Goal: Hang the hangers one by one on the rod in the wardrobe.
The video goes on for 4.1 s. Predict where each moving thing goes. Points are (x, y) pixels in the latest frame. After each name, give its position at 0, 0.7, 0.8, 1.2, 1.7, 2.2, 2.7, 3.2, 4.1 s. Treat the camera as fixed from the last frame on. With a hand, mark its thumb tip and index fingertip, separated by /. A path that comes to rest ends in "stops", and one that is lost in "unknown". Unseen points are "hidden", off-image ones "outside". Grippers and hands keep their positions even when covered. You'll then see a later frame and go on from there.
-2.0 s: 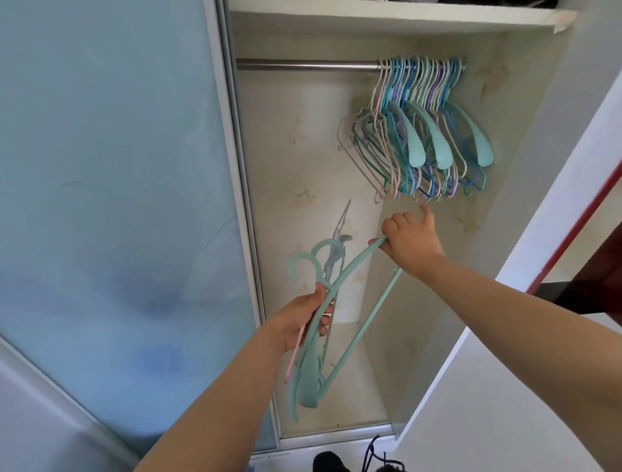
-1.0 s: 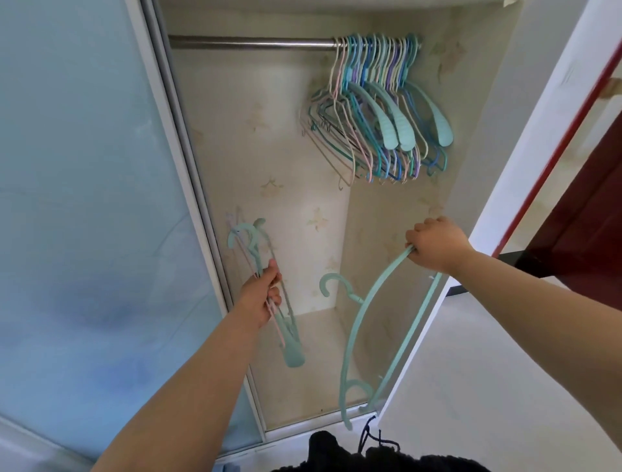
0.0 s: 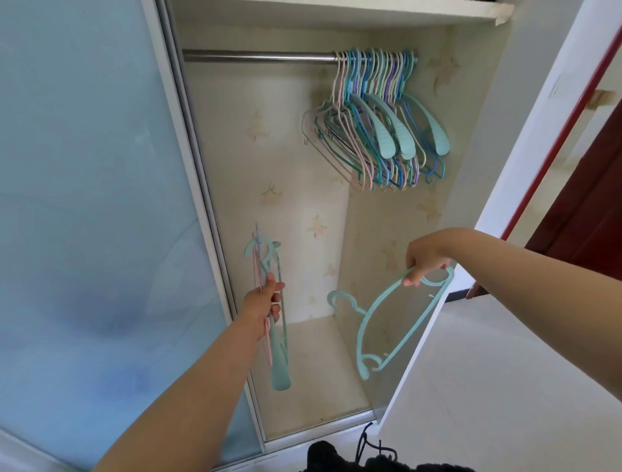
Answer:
mint plastic hanger: (397, 316) (322, 141) (320, 124) (327, 113) (343, 114) stops
mint plastic hanger: (275, 316) (270, 286) (270, 280) (273, 254) (285, 248) (313, 235) (334, 272) (356, 283) (336, 178)
lavender wire hanger: (262, 277) (252, 245) (256, 237) (256, 214) (270, 242) (277, 269) (278, 269) (277, 245) (264, 267)
pale pink wire hanger: (263, 307) (252, 277) (253, 270) (257, 254) (257, 253) (257, 260) (259, 245) (252, 244) (252, 259)
left hand: (272, 272)/(286, 286) (265, 255)/(273, 257) (266, 247)/(274, 248) (267, 228)/(275, 227) (273, 235)/(281, 227) (279, 245)/(280, 251) (284, 250)/(280, 273) (290, 237)/(291, 249) (257, 256)/(267, 247)
right hand: (400, 282)/(422, 283) (353, 126)/(348, 131) (350, 112)/(345, 113) (347, 107)/(344, 108) (273, 271)/(294, 281) (338, 248)/(344, 261) (363, 251)/(367, 257) (373, 262)/(380, 273) (365, 180)/(360, 166)

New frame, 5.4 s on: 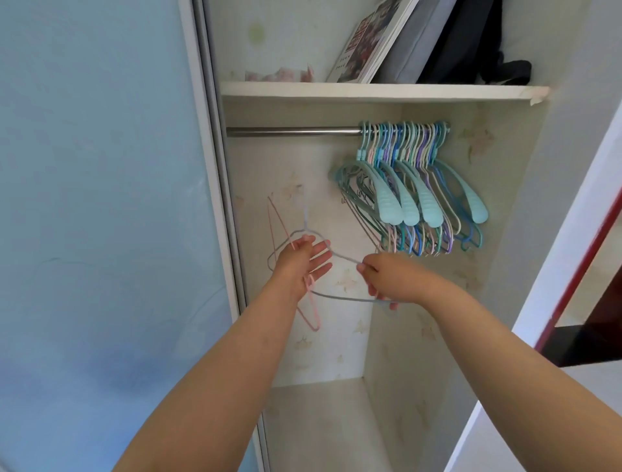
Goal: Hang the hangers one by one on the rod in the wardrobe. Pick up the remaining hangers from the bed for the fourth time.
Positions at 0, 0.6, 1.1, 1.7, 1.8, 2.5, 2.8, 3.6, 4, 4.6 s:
lavender wire hanger: (330, 271) (336, 180) (350, 196) (348, 197) (348, 197) (348, 197) (348, 197) (348, 197) hidden hidden
pale pink wire hanger: (294, 265) (277, 259) (282, 268) (282, 282) (282, 272) (324, 204) (326, 202) (372, 226) hidden hidden
left hand: (310, 238)/(316, 240) (276, 247)/(287, 238) (275, 271)/(282, 270) (275, 267)/(275, 268) (274, 269)/(271, 263) (287, 260)/(281, 258) (295, 272)/(300, 269) (461, 419)/(469, 424) outside unknown
right hand: (359, 264)/(369, 282) (373, 193)/(367, 192) (378, 219)/(383, 205) (297, 295)/(301, 331) (309, 298)/(305, 309) (377, 222)/(364, 202) (370, 215)/(360, 201) (555, 467)/(532, 453) unknown

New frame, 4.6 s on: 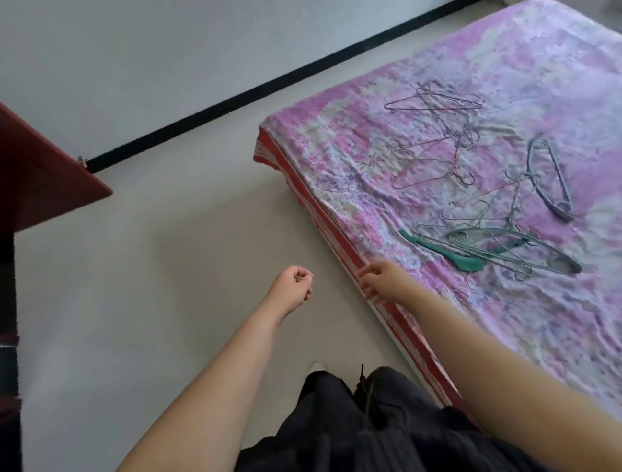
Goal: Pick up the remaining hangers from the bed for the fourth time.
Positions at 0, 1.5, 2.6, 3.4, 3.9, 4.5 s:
dark green plastic hanger: (465, 259) (484, 221) (503, 137) (475, 169) (469, 182) (469, 195)
bunch of assorted hangers: (505, 248) (524, 211) (526, 128) (493, 150) (491, 161) (487, 170)
pair of pale wire hangers: (486, 202) (486, 202) (486, 202) (477, 208) (476, 213) (478, 213)
left hand: (306, 277)/(311, 278) (478, 225)/(466, 216) (472, 175)/(456, 176) (457, 185)/(451, 160) (460, 194)/(453, 189) (456, 206)/(448, 202)
right hand: (369, 277)/(359, 277) (486, 254)/(478, 248) (519, 202)/(534, 209) (479, 215)/(503, 213) (481, 216)/(501, 214) (473, 215)/(481, 209)

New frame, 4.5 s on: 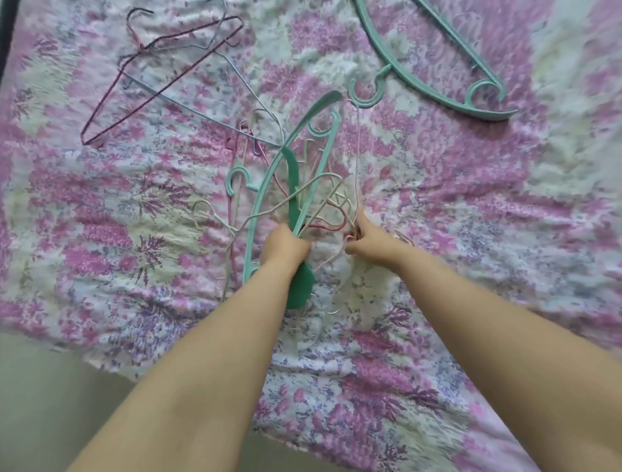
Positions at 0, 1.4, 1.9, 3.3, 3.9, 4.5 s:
dark green plastic hanger: (299, 272) (243, 361) outside outside outside outside
bunch of assorted hangers: (287, 200) (227, 279) (65, 429) outside outside outside
pair of pale wire hangers: (348, 234) (289, 277) (126, 436) hidden hidden hidden
mint plastic hanger: (428, 54) (364, 206) (251, 283) outside outside outside
red wire hanger: (155, 73) (155, 73) (155, 73) (155, 73) (154, 77) (120, 183)
light blue wire hanger: (214, 92) (214, 92) (214, 92) (214, 92) (214, 92) (99, 231)
left hand: (308, 240)/(294, 232) (247, 293)/(245, 299) (93, 425)/(95, 434) outside outside outside
right hand: (343, 246)/(348, 208) (357, 228)/(354, 214) (259, 324)/(265, 330) outside/(20, 148) (97, 132)/(106, 92) (66, 217)/(77, 212)

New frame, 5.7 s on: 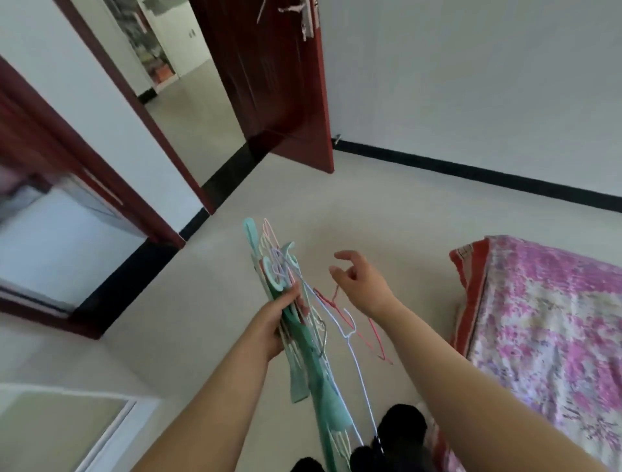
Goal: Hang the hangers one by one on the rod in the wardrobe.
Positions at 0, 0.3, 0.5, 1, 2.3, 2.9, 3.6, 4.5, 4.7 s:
dark green plastic hanger: (309, 360) (143, 466) outside outside outside outside outside outside outside
bunch of assorted hangers: (285, 311) (92, 420) outside outside outside outside outside outside outside
mint plastic hanger: (313, 336) (137, 436) outside outside outside outside outside outside outside
red wire hanger: (352, 319) (218, 379) (150, 426) outside hidden hidden hidden hidden hidden
light blue wire hanger: (340, 360) (148, 467) outside outside outside hidden hidden outside hidden
left hand: (304, 286)/(302, 299) (122, 379)/(113, 409) (26, 452)/outside outside outside outside outside outside outside
right hand: (332, 268)/(337, 258) (203, 332)/(211, 331) (145, 387)/(158, 367) outside outside outside outside outside outside

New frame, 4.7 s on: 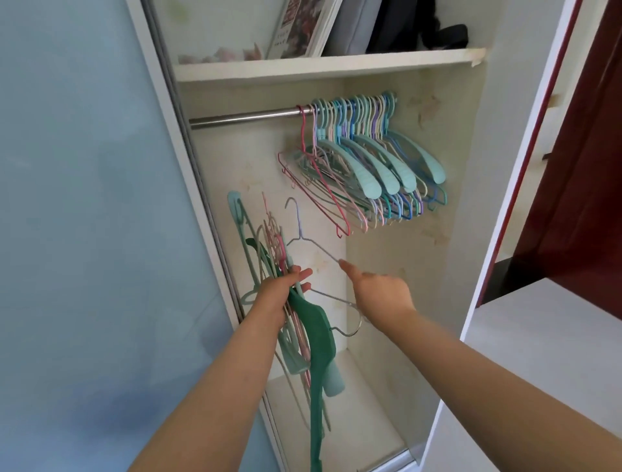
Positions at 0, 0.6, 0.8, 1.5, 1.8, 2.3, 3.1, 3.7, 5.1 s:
dark green plastic hanger: (318, 331) (322, 302) (322, 306) (334, 302) (329, 309) (322, 305) (330, 283) (338, 281) (362, 188)
bunch of assorted hangers: (277, 287) (275, 272) (274, 270) (284, 283) (280, 283) (278, 287) (279, 275) (285, 259) (302, 290)
mint plastic hanger: (311, 316) (308, 279) (309, 281) (321, 277) (316, 272) (308, 192) (301, 164) (312, 169) (309, 165)
light blue wire hanger: (316, 268) (296, 173) (314, 172) stops
left hand: (300, 270)/(304, 270) (293, 246)/(294, 243) (294, 246)/(297, 246) (297, 250)/(301, 253) (294, 255)/(295, 255) (284, 258)/(284, 260) (290, 239)/(290, 244) (297, 225)/(301, 228) (289, 255)/(292, 254)
right hand: (373, 287)/(340, 252) (347, 187)/(331, 164) (360, 197)/(351, 165) (345, 310)/(339, 305) (353, 288)/(366, 304) (345, 195)/(364, 213) (338, 156)/(344, 171) (327, 198)/(339, 194) (401, 226)/(397, 233)

